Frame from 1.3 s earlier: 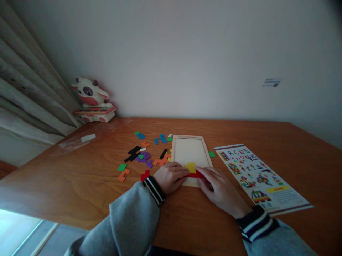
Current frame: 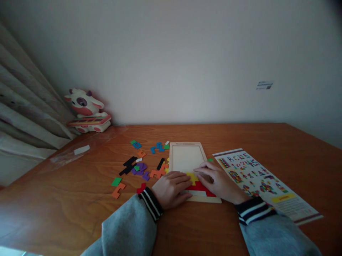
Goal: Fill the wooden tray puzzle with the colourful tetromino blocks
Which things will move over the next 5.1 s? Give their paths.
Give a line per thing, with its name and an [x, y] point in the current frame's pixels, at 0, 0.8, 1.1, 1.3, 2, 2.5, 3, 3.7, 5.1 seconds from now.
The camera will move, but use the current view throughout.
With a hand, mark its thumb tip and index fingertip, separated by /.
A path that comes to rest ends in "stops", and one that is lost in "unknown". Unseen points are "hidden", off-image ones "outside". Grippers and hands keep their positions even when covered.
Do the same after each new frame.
purple L-shaped block: [143, 166] [143, 166] [143, 166] [142, 167] [173, 172] [188, 172] [185, 177] [170, 161] [166, 159]
left hand: [192, 198]/[195, 185] [172, 172]/[175, 167] [144, 168]/[148, 162] [143, 169]/[147, 164] [173, 174]/[176, 171] [183, 177]/[184, 172] [187, 184]/[187, 175] [170, 164]/[173, 163] [167, 161]/[164, 158]
right hand: [200, 175]/[194, 172] [205, 167]/[202, 164] [207, 165]/[205, 163] [207, 165]/[205, 163] [200, 170]/[195, 166] [192, 175]/[189, 173] [189, 179]/[188, 177] [214, 165]/[208, 157] [213, 163]/[209, 158]

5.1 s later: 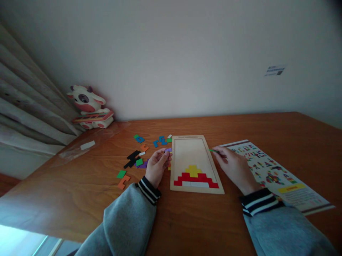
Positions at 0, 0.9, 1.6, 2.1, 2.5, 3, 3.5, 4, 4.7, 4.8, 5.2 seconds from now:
purple L-shaped block: [168, 151] [179, 152] [185, 159] stops
green square block: [212, 151] [191, 159] stops
purple L-shaped block: [147, 162] [147, 162] [147, 162] [147, 162] [147, 162] [147, 163] [146, 163] [170, 159] [194, 154] [199, 151] [201, 152]
left hand: [169, 153]/[166, 151] [180, 154]/[181, 152] [179, 170]/[187, 160] [181, 172]/[190, 166] [181, 171]/[189, 166] [164, 163]/[171, 159] [149, 165]/[153, 163] [170, 164]/[176, 164] [178, 165]/[185, 162] [176, 165]/[186, 163] [176, 167]/[185, 165]
right hand: [216, 154]/[212, 149] [194, 160]/[189, 157] [195, 162]/[187, 159] [196, 162]/[186, 159] [195, 162]/[186, 158] [200, 156]/[194, 154] [200, 156]/[195, 154] [196, 158]/[191, 154] [196, 154]/[196, 150] [201, 151]/[202, 146] [201, 151]/[200, 145]

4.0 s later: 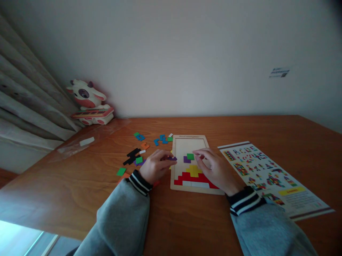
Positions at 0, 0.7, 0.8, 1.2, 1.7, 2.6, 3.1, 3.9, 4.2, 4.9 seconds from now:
purple L-shaped block: [172, 159] [197, 154] [202, 151] [203, 152] [196, 160] [196, 161] hidden hidden hidden [197, 163]
left hand: [172, 163]/[177, 164] [180, 164]/[187, 162] [178, 164]/[187, 163] [178, 166]/[187, 165] [182, 171]/[195, 164] [182, 172]/[196, 163] [185, 171]/[197, 166] [185, 171]/[196, 166] [184, 171]/[196, 166] [153, 157]/[158, 154]
right hand: [198, 158]/[193, 153] [198, 154]/[198, 150] [204, 151]/[204, 146] [203, 151]/[202, 145] [197, 159]/[197, 157] [198, 161]/[194, 157] [198, 162]/[193, 159] [197, 161]/[193, 158] [198, 161]/[193, 157] [204, 155]/[200, 151]

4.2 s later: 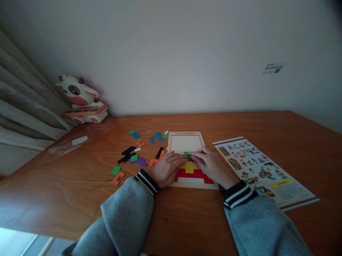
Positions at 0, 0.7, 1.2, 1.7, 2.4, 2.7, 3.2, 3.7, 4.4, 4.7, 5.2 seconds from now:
purple L-shaped block: [143, 163] [143, 163] [143, 163] [147, 159] [154, 148] [178, 147] [183, 148] [184, 152] stops
left hand: [178, 168]/[191, 162] [148, 154]/[153, 152] [142, 166]/[147, 162] [146, 162]/[152, 158] [156, 149]/[158, 147] [177, 149]/[182, 149] [178, 154]/[185, 152] [181, 157]/[186, 154] [184, 157]/[185, 154] [168, 150]/[169, 149] [139, 166]/[145, 159]
right hand: [193, 157]/[188, 154] [198, 152]/[195, 147] [198, 151]/[195, 148] [197, 152]/[195, 148] [197, 151]/[194, 147] [195, 153]/[192, 151] [192, 159]/[187, 155] [193, 158]/[188, 156] [192, 156]/[189, 156] [197, 150]/[193, 149] [198, 151]/[195, 150]

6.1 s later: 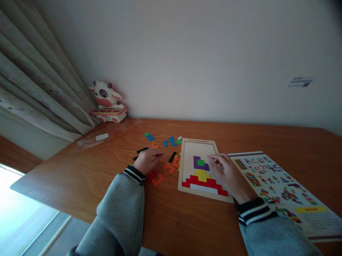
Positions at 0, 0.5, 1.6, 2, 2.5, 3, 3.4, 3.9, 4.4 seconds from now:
purple L-shaped block: [159, 155] [197, 157] [211, 151] [206, 156] [206, 158] stops
left hand: [162, 156]/[165, 155] [201, 160]/[197, 151] [194, 163]/[199, 161] [194, 164]/[199, 163] [195, 166]/[199, 164] [195, 166]/[198, 164] [194, 163]/[199, 161] [193, 163]/[198, 161] [167, 149]/[170, 145]
right hand: [211, 160]/[208, 158] [201, 164]/[199, 160] [212, 154]/[209, 150] [209, 157]/[205, 153] [206, 157]/[205, 156] [205, 158]/[204, 157] [208, 155]/[206, 155] [216, 154]/[212, 154] [216, 156]/[214, 155]

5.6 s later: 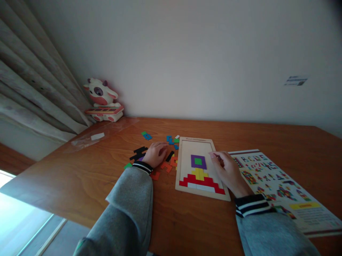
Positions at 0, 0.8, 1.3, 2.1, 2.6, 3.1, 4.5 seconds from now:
orange U-shaped block: [173, 161] [173, 161] [173, 161] [173, 162] [177, 154] [194, 157] [169, 184]
left hand: [166, 150]/[170, 146] [172, 153]/[173, 148] [165, 150]/[165, 148] [171, 165]/[177, 157] [177, 157]/[177, 150] [194, 166]/[195, 157] [169, 153]/[172, 152]
right hand: [212, 156]/[210, 155] [211, 156]/[209, 155] [211, 156]/[209, 155] [211, 156]/[209, 155] [211, 156]/[209, 154] [198, 162]/[195, 159] [177, 178]/[174, 172]

